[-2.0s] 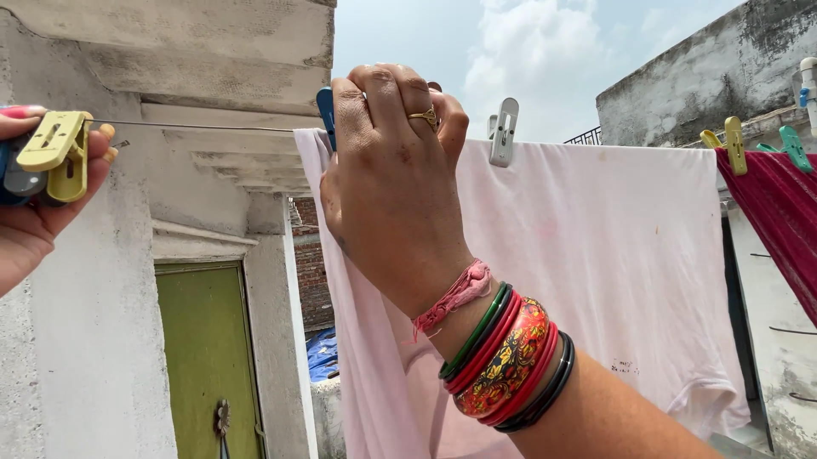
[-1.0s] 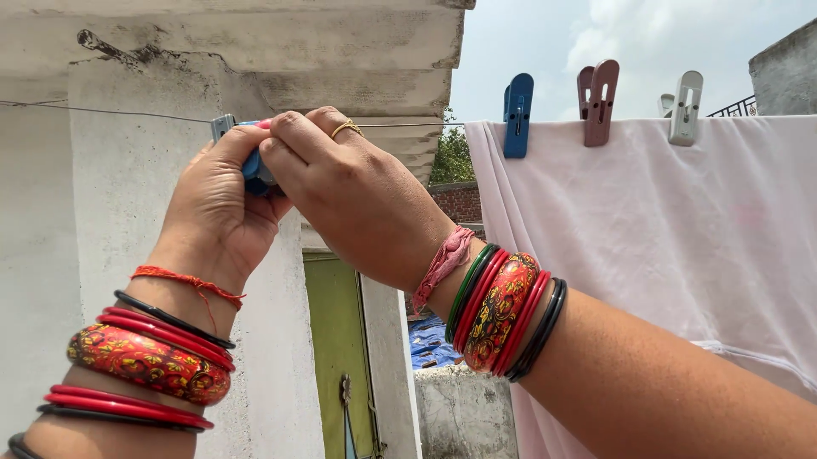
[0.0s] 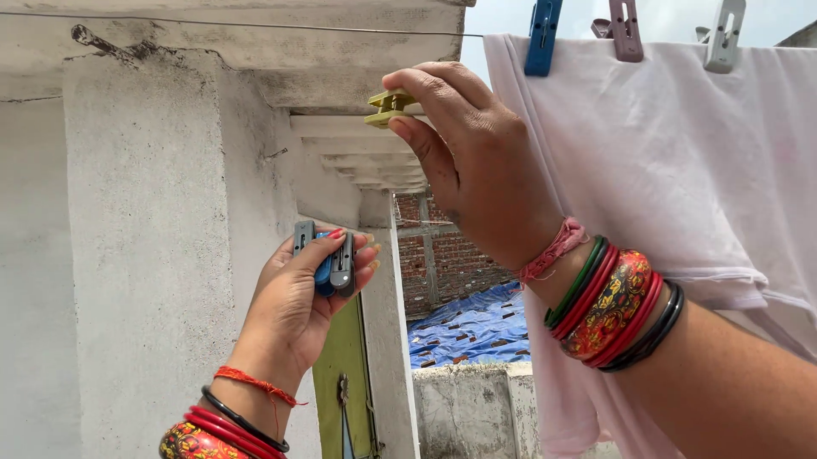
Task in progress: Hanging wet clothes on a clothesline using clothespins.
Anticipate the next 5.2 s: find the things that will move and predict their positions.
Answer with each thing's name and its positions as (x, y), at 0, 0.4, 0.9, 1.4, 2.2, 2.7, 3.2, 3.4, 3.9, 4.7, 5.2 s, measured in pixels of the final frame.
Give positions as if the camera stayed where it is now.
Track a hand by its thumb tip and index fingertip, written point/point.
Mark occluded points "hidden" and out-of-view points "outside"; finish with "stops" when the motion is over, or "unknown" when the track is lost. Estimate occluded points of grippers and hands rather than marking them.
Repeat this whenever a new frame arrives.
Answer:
yellow clothespin: (393, 108) (461, 125) (540, 140) (695, 123) outside outside hidden hidden outside outside outside
grey clothespin: (342, 263) (413, 257) (475, 226) (571, 201) outside outside outside outside outside outside outside
blue clothespin: (323, 264) (391, 257) (451, 235) (545, 211) (804, 242) outside outside outside outside (813, 155) outside
grey clothespin: (304, 240) (371, 229) (426, 200) (507, 172) (753, 209) outside outside outside outside (798, 134) outside
left hand: (334, 234)/(339, 238) (403, 221)/(413, 221) (456, 190)/(464, 185) (550, 159)/(549, 152) (810, 185)/(794, 186) outside outside outside outside outside outside
right hand: (389, 125)/(391, 84) (459, 127)/(458, 102) (527, 144)/(521, 113) (667, 128)/(621, 98) outside outside outside outside outside outside outside

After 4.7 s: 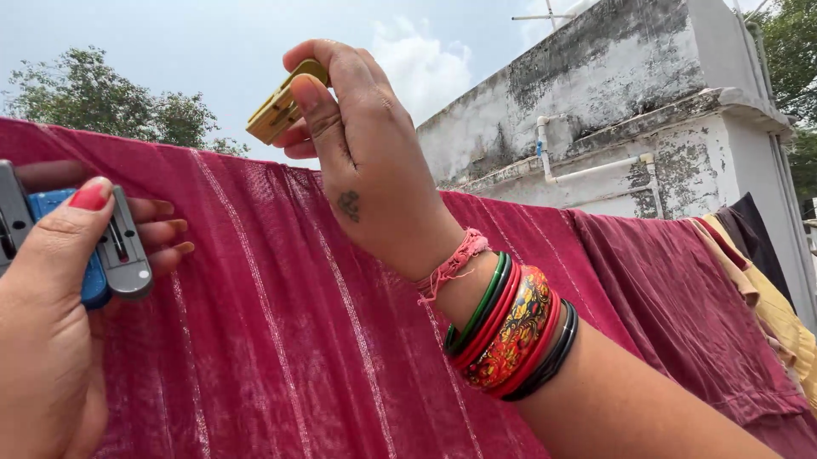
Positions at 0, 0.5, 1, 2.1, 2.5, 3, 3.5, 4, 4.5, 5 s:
yellow clothespin: (283, 105) (300, 171) (345, 179) (172, 200) stops
grey clothespin: (123, 245) (234, 190) (321, 227) (249, 199) (292, 224) (411, 170) (429, 206) (397, 221) (438, 207) (438, 207)
blue clothespin: (74, 249) (184, 177) (288, 215) (207, 190) (243, 227) hidden hidden hidden hidden hidden
grey clothespin: (10, 217) (119, 137) (255, 182) (155, 153) (180, 160) (279, 163) (374, 220) (325, 231) (308, 196) (315, 164)
left hand: (91, 190)/(126, 199) (201, 124)/(199, 111) (307, 179)/(298, 176) (221, 146)/(211, 149) (239, 152)/(233, 156) (320, 168)/(308, 164) (379, 238)/(364, 224) (340, 246)/(324, 223) (337, 216)/(318, 218) (337, 186)/(323, 188)
right hand: (299, 84)/(288, 71) (315, 147)/(290, 140) (347, 161)/(327, 159) (268, 212)/(263, 136) (289, 259)/(269, 189) (396, 175)/(397, 132) (418, 193)/(406, 175) (379, 197)/(367, 188) (377, 244)/(394, 191) (357, 277)/(384, 224)

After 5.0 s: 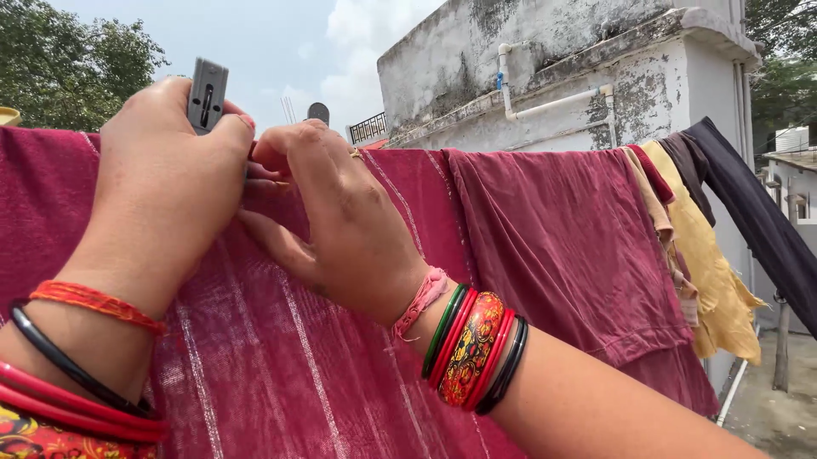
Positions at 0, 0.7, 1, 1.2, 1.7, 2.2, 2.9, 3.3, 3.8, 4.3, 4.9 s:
blue clothespin: hidden (218, 158) (354, 104) (382, 114) (392, 114) (402, 114) (395, 164) (395, 152) (380, 181) (380, 157) (380, 157)
grey clothespin: (207, 97) (147, 90) (121, 89) (120, 95) (437, 109) (381, 121) (342, 162) (343, 155) (339, 151) (348, 126) (454, 104)
left hand: (234, 121)/(225, 124) (198, 100)/(199, 128) (171, 93)/(171, 111) (170, 94)/(167, 111) (427, 126)/(419, 87) (394, 135)/(370, 120) (357, 184)/(328, 176) (357, 181)/(334, 167) (355, 177)/(335, 165) (360, 145)/(325, 148) (382, 160)/(339, 152)
right hand: (242, 217)/(261, 158) (226, 196)/(248, 137) (370, 103)/(371, 101) (416, 96)/(401, 110) (421, 117)/(401, 119) (419, 94)/(406, 122) (415, 145)/(393, 152) (420, 131)/(394, 145) (393, 153)/(376, 157) (373, 134)/(349, 129) (478, 83)/(454, 96)

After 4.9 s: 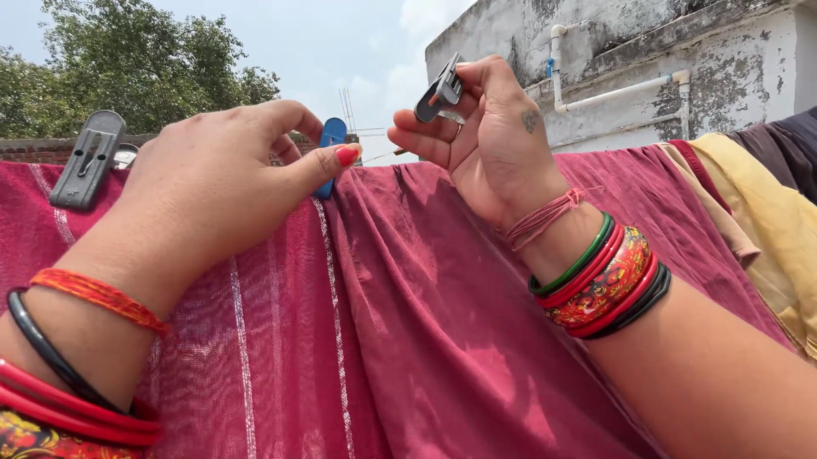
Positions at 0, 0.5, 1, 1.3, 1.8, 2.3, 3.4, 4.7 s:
grey clothespin: (440, 89) (454, 148) (452, 147) (455, 155) (454, 152) (457, 160) (449, 153) (434, 174)
left hand: (347, 155)/(308, 145) (356, 184)/(315, 155) (344, 166)/(320, 85) (355, 159)/(356, 127) (410, 172)/(396, 181) (404, 180)/(402, 190) (405, 187)/(401, 194) (387, 192)/(390, 189)
right hand: (468, 63)/(440, 79) (453, 132)/(442, 149) (456, 141)/(447, 159) (453, 138)/(443, 164) (461, 145)/(456, 156) (434, 187)/(440, 156) (462, 156)/(448, 134) (439, 208)/(419, 192)

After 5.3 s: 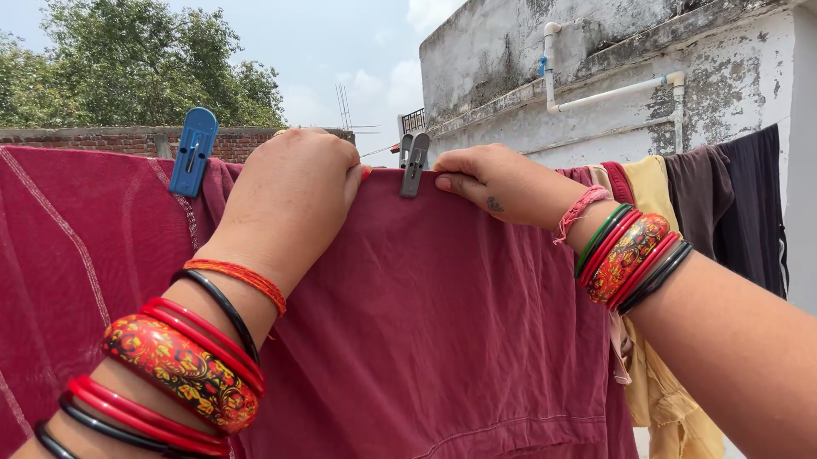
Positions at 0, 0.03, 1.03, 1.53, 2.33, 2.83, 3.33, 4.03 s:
grey clothespin: (414, 164) (414, 164) (386, 164) (407, 161) stops
left hand: (363, 169)/(345, 182) (361, 167)/(343, 179) (307, 217)/(291, 165) (207, 170)/(157, 94) (29, 180)/(1, 79) outside outside outside
right hand: (434, 188)/(433, 183) (434, 186)/(433, 181) (387, 178)/(387, 146) (323, 188)/(306, 115) (206, 224)/(159, 133) (213, 244)/(203, 176) (15, 275)/outside (118, 273)/(71, 179)

